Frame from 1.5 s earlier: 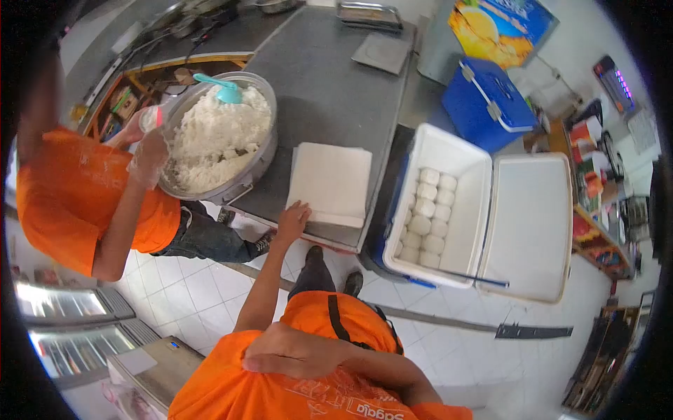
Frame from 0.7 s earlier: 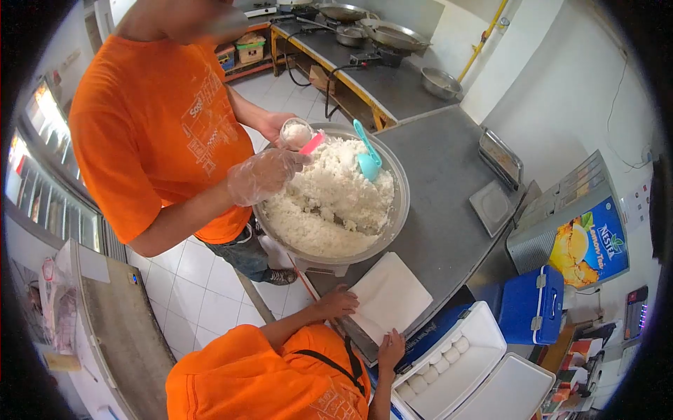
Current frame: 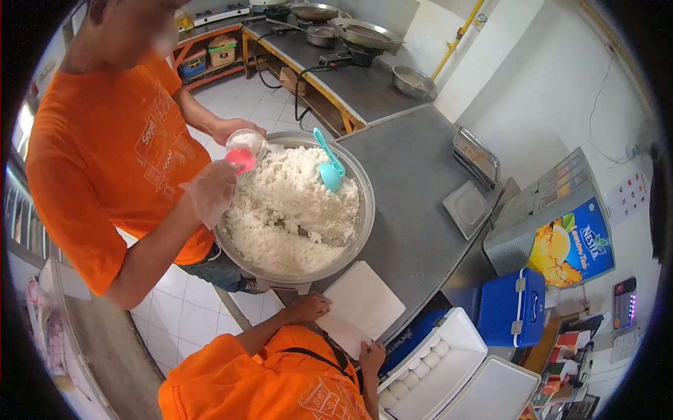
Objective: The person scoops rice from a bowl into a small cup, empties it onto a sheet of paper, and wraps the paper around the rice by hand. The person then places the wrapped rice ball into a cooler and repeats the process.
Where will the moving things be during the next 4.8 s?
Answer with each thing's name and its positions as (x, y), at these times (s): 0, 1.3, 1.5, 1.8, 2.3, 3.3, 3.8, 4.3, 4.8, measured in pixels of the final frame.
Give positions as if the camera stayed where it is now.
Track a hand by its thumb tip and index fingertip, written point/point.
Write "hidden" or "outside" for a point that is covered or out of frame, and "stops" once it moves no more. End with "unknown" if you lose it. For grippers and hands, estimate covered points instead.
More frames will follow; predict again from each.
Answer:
white paper rice wrap: (360, 307) (363, 308) (364, 309) (366, 309) (376, 306) (367, 311) stops
left hand: (324, 314)/(327, 310) (323, 319)/(323, 318) (325, 319)/(325, 318) (322, 318)/(324, 317) (362, 305)/(381, 311) (343, 338)/(358, 324) (347, 337)/(360, 323) stops
right hand: (362, 343)/(370, 340) (358, 352)/(363, 343) (360, 351)/(366, 341) (355, 348)/(358, 340) (359, 349)/(360, 344) (388, 321)/(393, 320) (373, 339)/(383, 337) (376, 338)/(374, 344) (386, 319)/(391, 319)

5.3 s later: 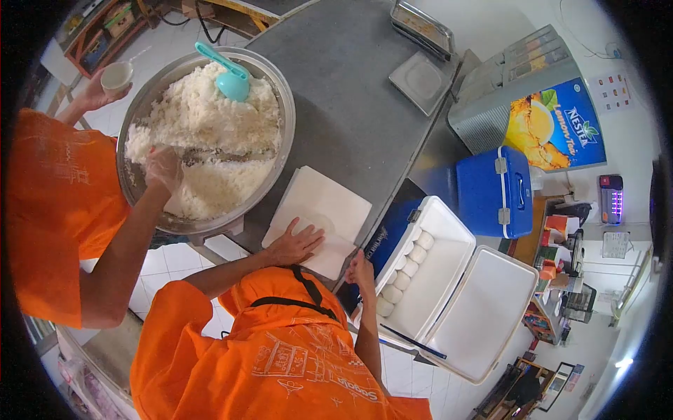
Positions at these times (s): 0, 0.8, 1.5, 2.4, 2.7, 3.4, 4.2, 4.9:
white paper rice wrap: (319, 226) (314, 220) (317, 230) (316, 233) (316, 235) (360, 239) (382, 287) (369, 284)
left hand: (312, 255)/(322, 238) (311, 254)/(321, 238) (300, 243)/(309, 227) (301, 231)/(308, 217) (307, 228)/(313, 220) (343, 231)/(345, 222) (292, 265)/(310, 248) (286, 258)/(296, 252)
right hand: (352, 251)/(350, 262) (331, 205)/(333, 195) (322, 251)/(324, 237) (330, 239)/(332, 234) (328, 236)/(332, 228) (342, 245)/(361, 225) (386, 282)/(389, 283) (381, 290)/(373, 285)

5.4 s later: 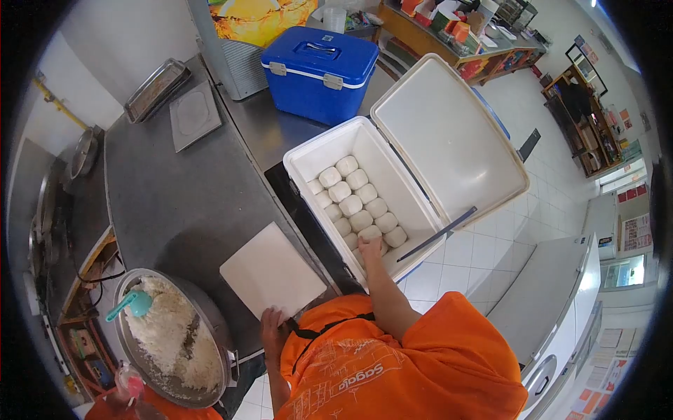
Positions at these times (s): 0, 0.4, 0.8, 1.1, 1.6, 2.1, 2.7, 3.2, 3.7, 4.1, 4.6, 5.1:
white paper rice wrap: (272, 273) (272, 273) (272, 273) (269, 276) (262, 278) (264, 284) (270, 284) (269, 282) (269, 280) (266, 282) (274, 295) (273, 288)
left hand: (283, 322)/(280, 313) (282, 321)/(276, 315) (283, 321)/(277, 316) (279, 321)/(275, 314) (273, 291)/(284, 276) (273, 315)/(270, 313) (250, 306)/(245, 303) (289, 311)/(277, 297) (290, 306)/(277, 293) (289, 307)/(278, 294) (285, 314)/(277, 304) (262, 301)/(252, 295)
right hand: (371, 232)/(372, 233) (339, 208)/(344, 199) (301, 309)/(293, 300) (298, 300)/(296, 295) (298, 309)/(296, 301) (296, 298)/(298, 294) (290, 271)/(293, 269) (298, 259)/(296, 243) (254, 253)/(249, 240) (255, 264)/(255, 260) (288, 299)/(275, 295) (289, 279)/(289, 278)

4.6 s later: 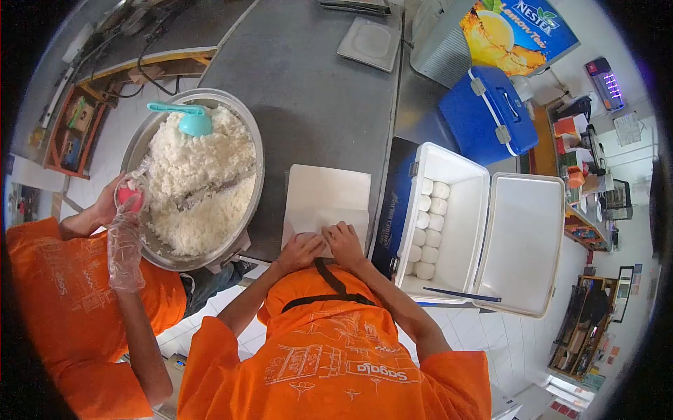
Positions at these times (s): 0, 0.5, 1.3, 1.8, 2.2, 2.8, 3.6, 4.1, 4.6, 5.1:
white paper rice wrap: (325, 229) (325, 223) (325, 233) (327, 225) (330, 226) (347, 207) (442, 236) (402, 266) (403, 266) (411, 269)
left hand: (317, 252)/(322, 238) (311, 225)/(307, 212) (309, 244)/(311, 232) (315, 217)/(318, 205) (324, 229)/(331, 219) (334, 208)/(336, 205) (319, 246)/(320, 232) (314, 252)/(319, 246) (315, 251)/(320, 241) (312, 246)/(315, 241)
right hand: (333, 242)/(326, 230) (345, 228)/(346, 228) (345, 235)/(339, 229) (342, 222)/(342, 215) (343, 222)/(345, 213) (336, 215)/(347, 200) (444, 235)/(439, 234) (405, 256)/(401, 258) (404, 252)/(403, 253) (426, 221)/(427, 219)

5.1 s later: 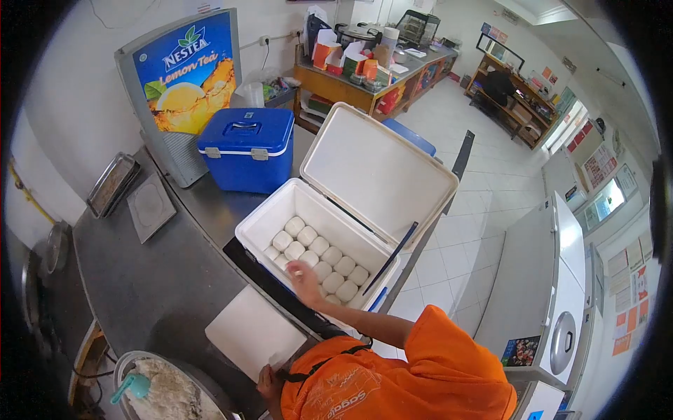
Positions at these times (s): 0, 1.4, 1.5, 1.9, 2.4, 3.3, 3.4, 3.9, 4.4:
white paper rice wrap: (254, 333) (254, 333) (254, 333) (252, 340) (263, 339) (261, 336) (262, 336) (259, 335) (262, 347)
left hand: (271, 369)/(268, 366) (261, 369)/(255, 360) (238, 358)/(238, 346) (227, 375)/(224, 364) (274, 360)/(258, 350) (240, 368)/(228, 367) (259, 363)/(245, 356) (274, 357)/(252, 347) (263, 363)/(248, 355)
right hand: (294, 272)/(294, 270) (289, 342)/(287, 341) (290, 342)/(287, 341) (274, 331)/(275, 330) (274, 315)/(282, 314) (270, 313)/(278, 308) (278, 315)/(279, 309) (240, 323)/(231, 314) (254, 352)/(244, 351)

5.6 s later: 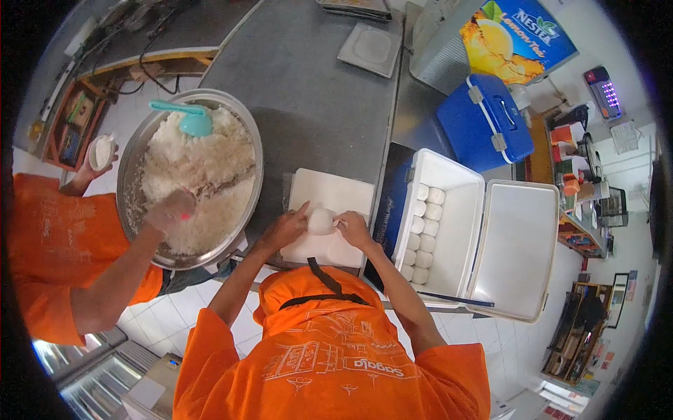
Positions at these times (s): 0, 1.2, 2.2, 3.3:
white paper rice wrap: (321, 220) (325, 217) (387, 208) (411, 186)
left hand: (305, 227)/(308, 205) (306, 214)/(312, 201) (355, 220)/(345, 193) (299, 259)/(308, 252)
right hand: (340, 224)/(336, 218) (331, 211)/(331, 209) (358, 216)/(376, 202) (404, 184)/(397, 186)

